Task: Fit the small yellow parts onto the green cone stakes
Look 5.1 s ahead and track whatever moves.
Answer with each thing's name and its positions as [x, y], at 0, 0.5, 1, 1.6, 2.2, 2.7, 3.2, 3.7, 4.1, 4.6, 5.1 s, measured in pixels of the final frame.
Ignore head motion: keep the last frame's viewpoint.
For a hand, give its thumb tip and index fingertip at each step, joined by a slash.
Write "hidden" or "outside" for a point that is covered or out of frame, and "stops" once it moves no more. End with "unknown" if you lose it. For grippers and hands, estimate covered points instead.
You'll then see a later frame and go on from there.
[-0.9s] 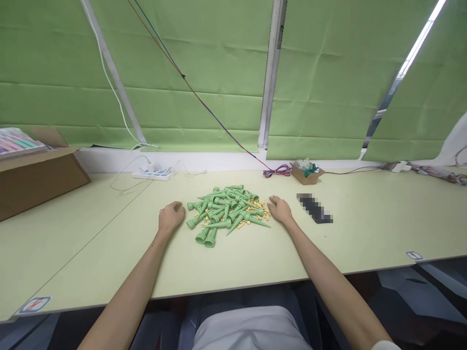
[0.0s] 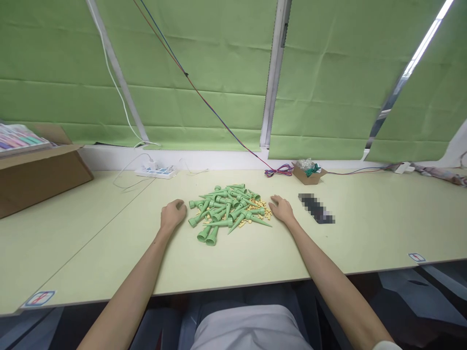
green cone stake: [259, 220] [259, 220] [259, 220] [259, 220] [259, 220] [258, 216] [257, 214] [257, 201] [250, 196] [240, 205] [238, 204]
left hand: [184, 207]/[184, 203] [185, 207]/[184, 203] [186, 207]/[186, 203] [193, 206]/[196, 204] [192, 207]/[193, 198] [192, 207]/[193, 201] [192, 208]/[193, 202] [192, 204]/[196, 200] [232, 191]/[234, 192] [246, 214]/[246, 199] [246, 208]/[244, 200]
right hand: [270, 203]/[270, 198] [271, 203]/[271, 197] [272, 203]/[272, 198] [273, 204]/[273, 199] [263, 205]/[262, 205] [253, 220]/[253, 216] [254, 217]/[251, 212] [259, 206]/[254, 199] [246, 193]/[245, 189] [243, 205]/[244, 206] [246, 202]/[244, 210]

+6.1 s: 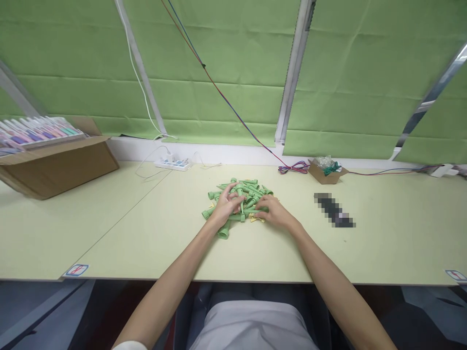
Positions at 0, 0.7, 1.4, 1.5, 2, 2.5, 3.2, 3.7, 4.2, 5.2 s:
green cone stake: [242, 207] [242, 209] [242, 208] [242, 209] [243, 208] [243, 208] [243, 208] [245, 206] [252, 205] [252, 206]
green cone stake: [255, 213] [263, 205] hidden hidden hidden hidden hidden hidden hidden hidden
small yellow part: hidden hidden hidden hidden hidden hidden [250, 218] [258, 200] stops
left hand: [248, 196]/[240, 184] [249, 196]/[240, 187] [249, 196]/[240, 188] [249, 196]/[240, 187] [250, 196]/[241, 187] [250, 196]/[241, 188] [250, 196]/[242, 188] [250, 196]/[243, 187] [252, 196]/[246, 195] [252, 198]/[249, 197]
right hand: [254, 215]/[255, 212] [260, 208]/[262, 203] [257, 233]/[257, 232] [257, 229]/[257, 231] [256, 210]/[255, 209] [252, 221]/[250, 219] [252, 219]/[248, 219] [257, 202]/[255, 201] [258, 196]/[259, 199] [258, 197]/[258, 200]

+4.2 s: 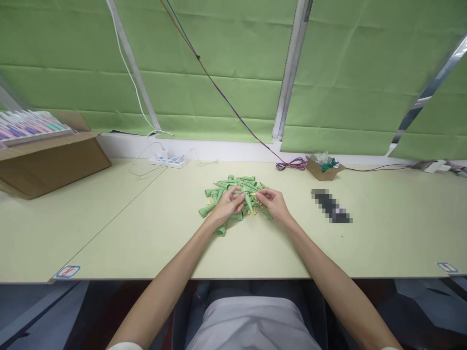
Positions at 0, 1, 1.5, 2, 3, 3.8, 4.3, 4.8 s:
left hand: [249, 194]/[243, 192] [249, 196]/[246, 195] [248, 195]/[248, 194] [248, 196]/[248, 195] stops
right hand: [255, 193]/[256, 197] [256, 195]/[255, 198] [256, 196]/[255, 200] [255, 197]/[255, 202] [253, 197]/[257, 208] [253, 197]/[252, 194] [253, 199]/[253, 207] [254, 193]/[259, 207]

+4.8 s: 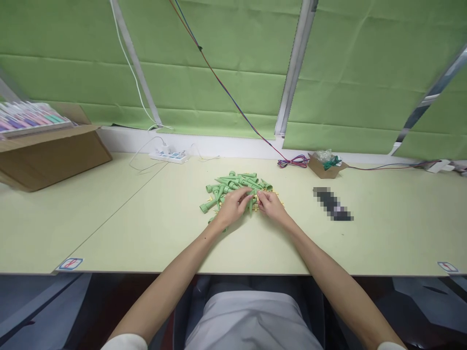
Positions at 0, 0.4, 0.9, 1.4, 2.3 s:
green cone stake: [251, 202] [252, 188] [251, 198] [255, 189] [254, 204]
left hand: [252, 195]/[253, 193] [243, 183]/[246, 195] [253, 190]/[247, 199] [254, 196]/[250, 199] [256, 194]/[247, 202]

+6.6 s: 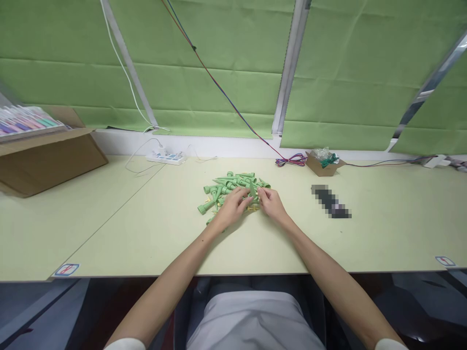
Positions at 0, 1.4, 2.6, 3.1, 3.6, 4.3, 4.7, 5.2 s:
green cone stake: [253, 193] [257, 192] [256, 196] [253, 199] [255, 206] [253, 204] [248, 208] [251, 226]
left hand: [252, 197]/[251, 198] [255, 189]/[253, 194] [254, 199]/[256, 202] [255, 191]/[253, 198] [259, 196]/[254, 188] [256, 194]/[252, 185] [254, 196]/[251, 193] [252, 213]/[248, 214]

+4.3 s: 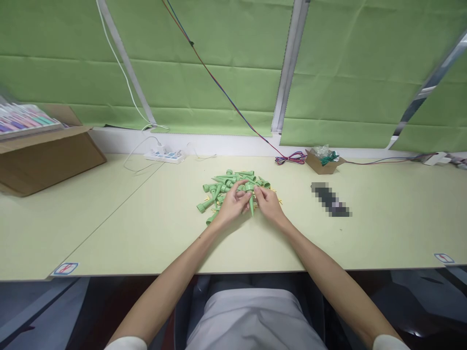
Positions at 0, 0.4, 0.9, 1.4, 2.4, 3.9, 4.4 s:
green cone stake: [252, 202] [248, 206] [250, 224] stops
green cone stake: hidden hidden hidden hidden [226, 209] [246, 200] [247, 201]
small yellow part: hidden hidden hidden hidden [266, 190] [258, 190] [255, 193]
left hand: [255, 192]/[251, 183] [253, 194]/[250, 191] [251, 212]/[247, 212] [242, 198]/[240, 202] [214, 209]/[217, 212] [257, 193]/[259, 195] [257, 195]/[256, 195]
right hand: [254, 186]/[259, 200] [259, 183]/[262, 200] [257, 196]/[257, 200] [264, 191]/[263, 194] [268, 192]/[265, 194] [258, 187]/[257, 196] [255, 192]/[258, 195]

